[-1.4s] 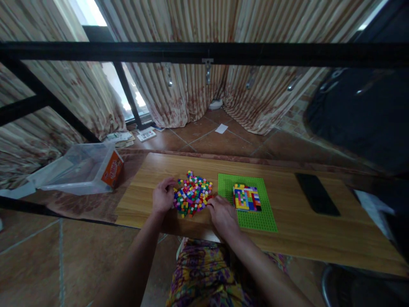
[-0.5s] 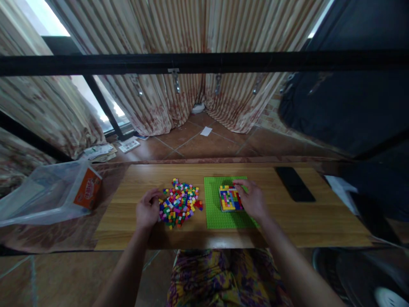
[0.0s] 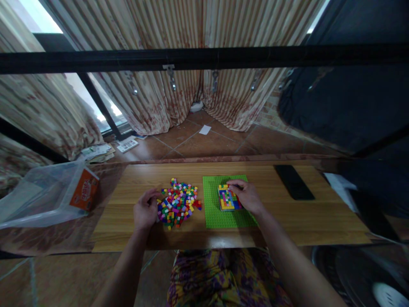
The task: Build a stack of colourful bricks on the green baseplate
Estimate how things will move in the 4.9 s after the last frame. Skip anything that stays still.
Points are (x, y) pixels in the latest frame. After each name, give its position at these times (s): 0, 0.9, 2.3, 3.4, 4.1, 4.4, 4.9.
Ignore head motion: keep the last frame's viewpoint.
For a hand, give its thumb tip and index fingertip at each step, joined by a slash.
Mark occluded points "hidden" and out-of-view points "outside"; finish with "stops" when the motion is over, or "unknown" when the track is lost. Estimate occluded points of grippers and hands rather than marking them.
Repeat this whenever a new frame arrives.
small lilac brick: (228, 184) (238, 184) (235, 186) (229, 185) hidden hidden hidden
right hand: (230, 186)/(226, 185) (236, 185)/(233, 182) (237, 185)/(231, 184) (231, 186)/(227, 186) (235, 185)/(231, 184) (202, 208)/(196, 210) (198, 206)/(195, 209)

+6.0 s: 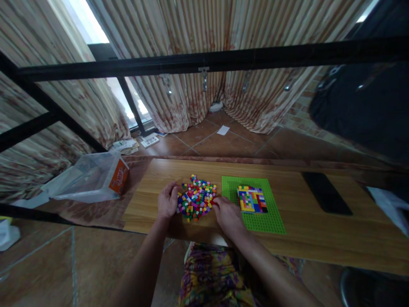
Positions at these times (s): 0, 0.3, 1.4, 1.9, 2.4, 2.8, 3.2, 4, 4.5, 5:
small white brick: hidden hidden hidden (215, 202) (216, 203) (217, 200) (220, 194) stops
small purple brick: hidden hidden hidden hidden hidden hidden (203, 200) (264, 183) (255, 186) (254, 186)
right hand: (216, 205)/(212, 206) (212, 197)/(207, 197) (198, 199)/(195, 200) (211, 205)/(208, 199) (212, 207)/(212, 208) (214, 202)/(213, 209) (204, 201)/(200, 199) (266, 186)/(262, 184) (257, 187)/(252, 185) (255, 187)/(251, 186)

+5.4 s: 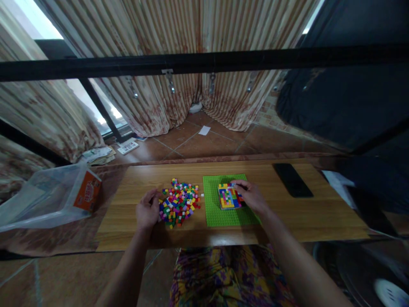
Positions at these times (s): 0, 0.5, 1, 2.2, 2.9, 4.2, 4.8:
small purple brick: hidden hidden (190, 213) (238, 183) (237, 184) hidden hidden
left hand: (157, 196)/(160, 193) (157, 197)/(159, 192) (157, 197)/(160, 192) (157, 196)/(159, 193) (157, 196)/(158, 192) (155, 225)/(152, 215) (158, 221)/(157, 210)
right hand: (233, 185)/(230, 184) (217, 201)/(213, 200) (192, 215)/(188, 215) (240, 184)/(237, 183) (238, 184)/(234, 185) (265, 191)/(261, 189) (265, 190)/(261, 189)

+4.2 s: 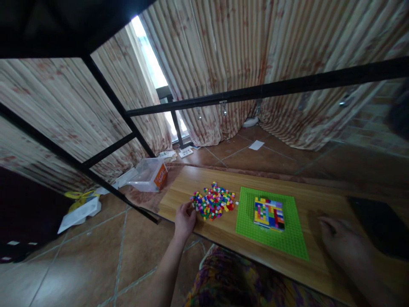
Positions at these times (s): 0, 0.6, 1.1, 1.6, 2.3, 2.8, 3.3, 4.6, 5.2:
small dark brick: hidden hidden hidden (198, 200) (210, 197) (218, 196) (248, 198) (257, 197) (258, 197)
left hand: (194, 211)/(193, 203) (196, 209)/(198, 201) (200, 206)/(200, 201) (204, 201)/(205, 201) (215, 200)/(216, 200) (223, 197)/(224, 197) (253, 199)/(254, 199) (257, 199)/(255, 193) (259, 200)/(260, 196)

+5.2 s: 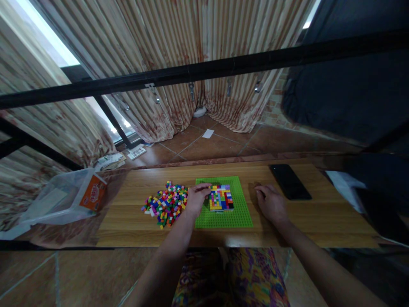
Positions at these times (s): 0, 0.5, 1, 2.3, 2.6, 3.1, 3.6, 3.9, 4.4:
small yellow brick: hidden hidden hidden hidden (191, 194) hidden hidden hidden (213, 189)
left hand: (212, 191)/(212, 186) (211, 190)/(211, 187) (213, 186)/(216, 187) (177, 205)/(182, 205) (190, 198)/(195, 197) (210, 191)/(215, 193) (210, 191)/(214, 190) (211, 191)/(213, 192) (210, 191)/(213, 188)

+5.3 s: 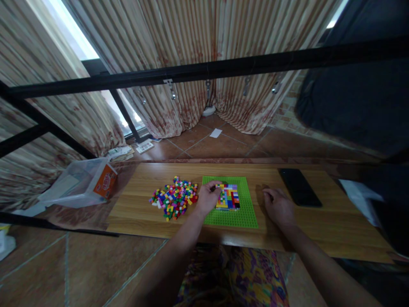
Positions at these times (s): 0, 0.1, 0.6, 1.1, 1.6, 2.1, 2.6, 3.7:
small green brick: hidden hidden hidden hidden hidden hidden (181, 185) (211, 186)
left hand: (221, 189)/(223, 185) (221, 189)/(223, 185) (220, 186)/(223, 183) (218, 185)/(224, 186) (175, 181)/(176, 178) (172, 183)/(174, 182) (181, 189)/(185, 190) (213, 186)/(214, 192)

